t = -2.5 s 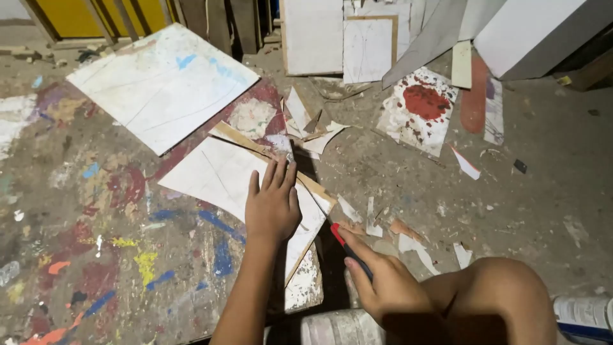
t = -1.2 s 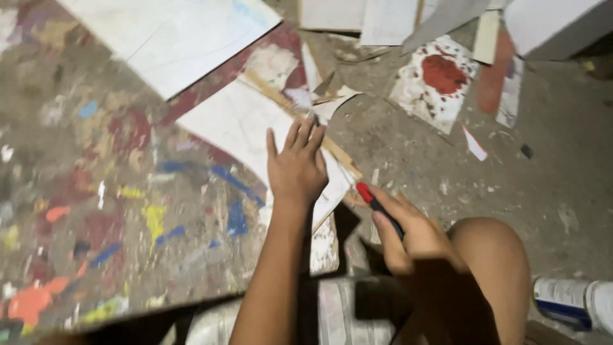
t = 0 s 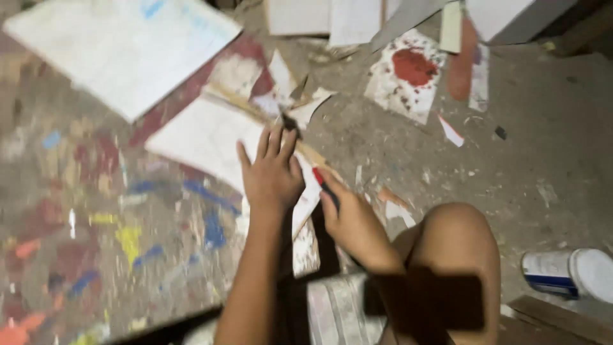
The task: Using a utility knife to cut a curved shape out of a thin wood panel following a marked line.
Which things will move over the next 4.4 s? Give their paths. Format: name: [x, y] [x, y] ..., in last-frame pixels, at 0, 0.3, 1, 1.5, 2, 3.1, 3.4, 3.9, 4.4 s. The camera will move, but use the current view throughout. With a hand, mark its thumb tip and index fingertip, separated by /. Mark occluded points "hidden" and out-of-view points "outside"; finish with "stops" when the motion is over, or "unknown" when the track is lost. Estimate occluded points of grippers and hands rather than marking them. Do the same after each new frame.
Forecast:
red and black handled knife: [322, 182] [340, 191] [310, 161] [361, 216] [320, 170] [337, 190] [335, 180] [351, 204] [329, 178]
right hand: [324, 194]/[317, 169] [345, 201]/[331, 176] [313, 171]/[303, 154] [375, 237]/[356, 203] [323, 179]/[317, 159] [341, 201]/[331, 176] [336, 192]/[327, 171] [354, 213]/[342, 189] [332, 188]/[323, 169]

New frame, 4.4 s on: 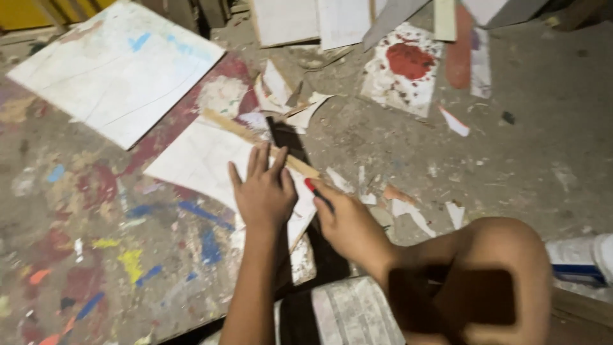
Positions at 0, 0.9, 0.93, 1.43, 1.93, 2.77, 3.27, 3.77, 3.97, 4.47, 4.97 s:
red and black handled knife: [314, 189] [352, 225] [351, 224] [300, 178] [299, 178] [379, 241] [368, 242] [355, 243] [351, 248] [354, 252] [346, 240]
left hand: [286, 172]/[287, 148] [283, 170]/[276, 147] stops
right hand: [317, 198]/[309, 180] [364, 239]/[350, 209] [363, 237]/[349, 208] [302, 183]/[297, 170] [303, 181]/[296, 171] [399, 268]/[384, 233] unknown

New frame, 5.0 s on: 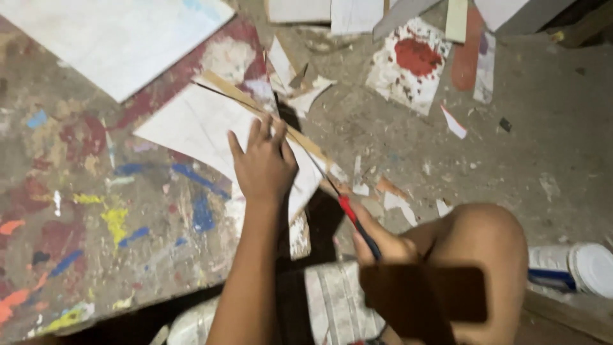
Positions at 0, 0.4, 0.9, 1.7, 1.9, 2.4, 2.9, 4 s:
red and black handled knife: [350, 213] [352, 207] [354, 208] [348, 195] [353, 199] [346, 188] [347, 190] [339, 182]
white wood panel with curved edge and brown border: [228, 135] [230, 131] [224, 148] [222, 141] [222, 141] [221, 135] [225, 131] [220, 135]
right hand: [361, 239]/[351, 200] [364, 235]/[354, 196] [364, 234]/[354, 194] [358, 222]/[347, 178] [369, 227]/[354, 190] [360, 213]/[346, 177] [358, 216]/[343, 176] [348, 203]/[337, 172]

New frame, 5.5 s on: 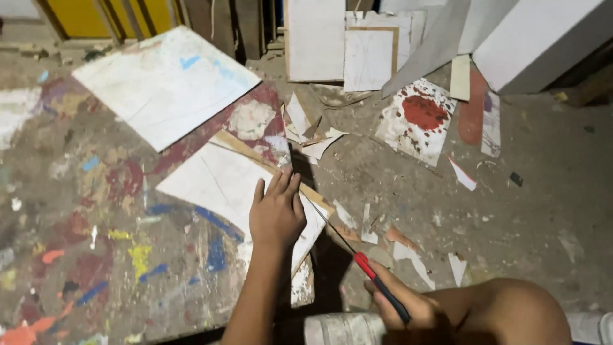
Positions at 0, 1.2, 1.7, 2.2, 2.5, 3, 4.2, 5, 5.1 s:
red and black handled knife: [367, 268] [344, 256] [346, 258] [332, 233] [332, 243] [328, 240] [339, 253] [340, 249] [344, 249]
right hand: [375, 291]/[365, 253] [353, 283]/[345, 246] [351, 283]/[344, 246] [338, 255]/[328, 222] [340, 266]/[332, 230] [339, 265]/[328, 229] [356, 283]/[345, 248] [351, 280]/[341, 247] [356, 280]/[346, 246]

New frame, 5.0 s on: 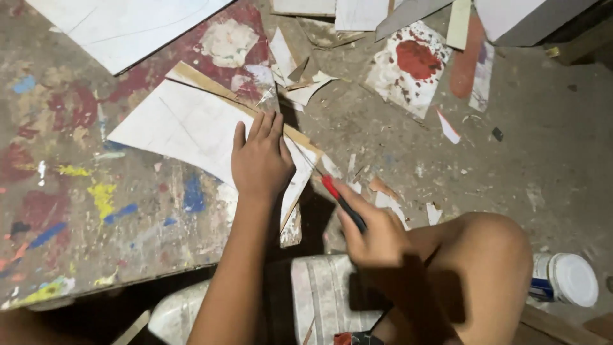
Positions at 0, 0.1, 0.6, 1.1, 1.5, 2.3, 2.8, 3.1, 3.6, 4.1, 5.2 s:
red and black handled knife: [332, 190] [336, 189] [333, 182] [328, 183] [328, 182] [356, 210] [343, 211] [326, 191] [325, 187] [331, 202] [349, 217]
white wood panel with curved edge and brown border: [209, 135] [212, 134] [209, 122] [217, 138] [217, 137] [216, 136] [215, 127] [211, 123] [211, 119] [212, 125] [211, 126]
right hand: [343, 222]/[333, 188] [349, 222]/[338, 186] [348, 218]/[336, 183] [335, 209]/[328, 171] [334, 204]/[325, 165] [373, 237]/[358, 197] [355, 239]/[344, 198] [337, 224]/[326, 183] [334, 221]/[326, 179] [340, 224]/[332, 188] [361, 242]/[348, 202]

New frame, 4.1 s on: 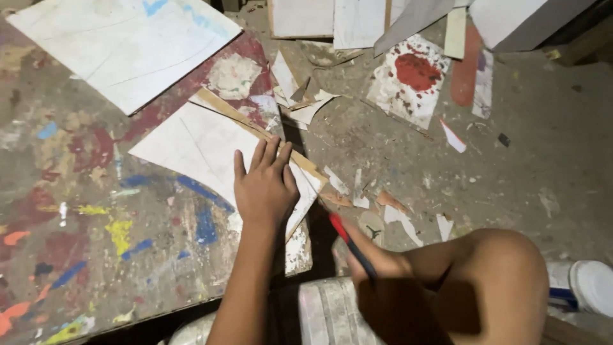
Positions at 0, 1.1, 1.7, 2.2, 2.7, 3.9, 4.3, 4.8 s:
red and black handled knife: [341, 230] [360, 244] [346, 234] [344, 227] [342, 219] [329, 199] stops
left hand: [288, 168]/[290, 144] [288, 167]/[287, 142] [287, 168]/[286, 142] [287, 169]/[288, 143] [286, 167]/[285, 141] [284, 230]/[287, 195] [288, 225]/[289, 190] [288, 224]/[289, 190]
right hand: [350, 253]/[341, 215] [373, 269]/[357, 227] [355, 256]/[345, 220] [353, 261]/[347, 226] [351, 250]/[345, 214] [337, 229]/[334, 185] [348, 224]/[344, 184] [346, 227]/[342, 185]

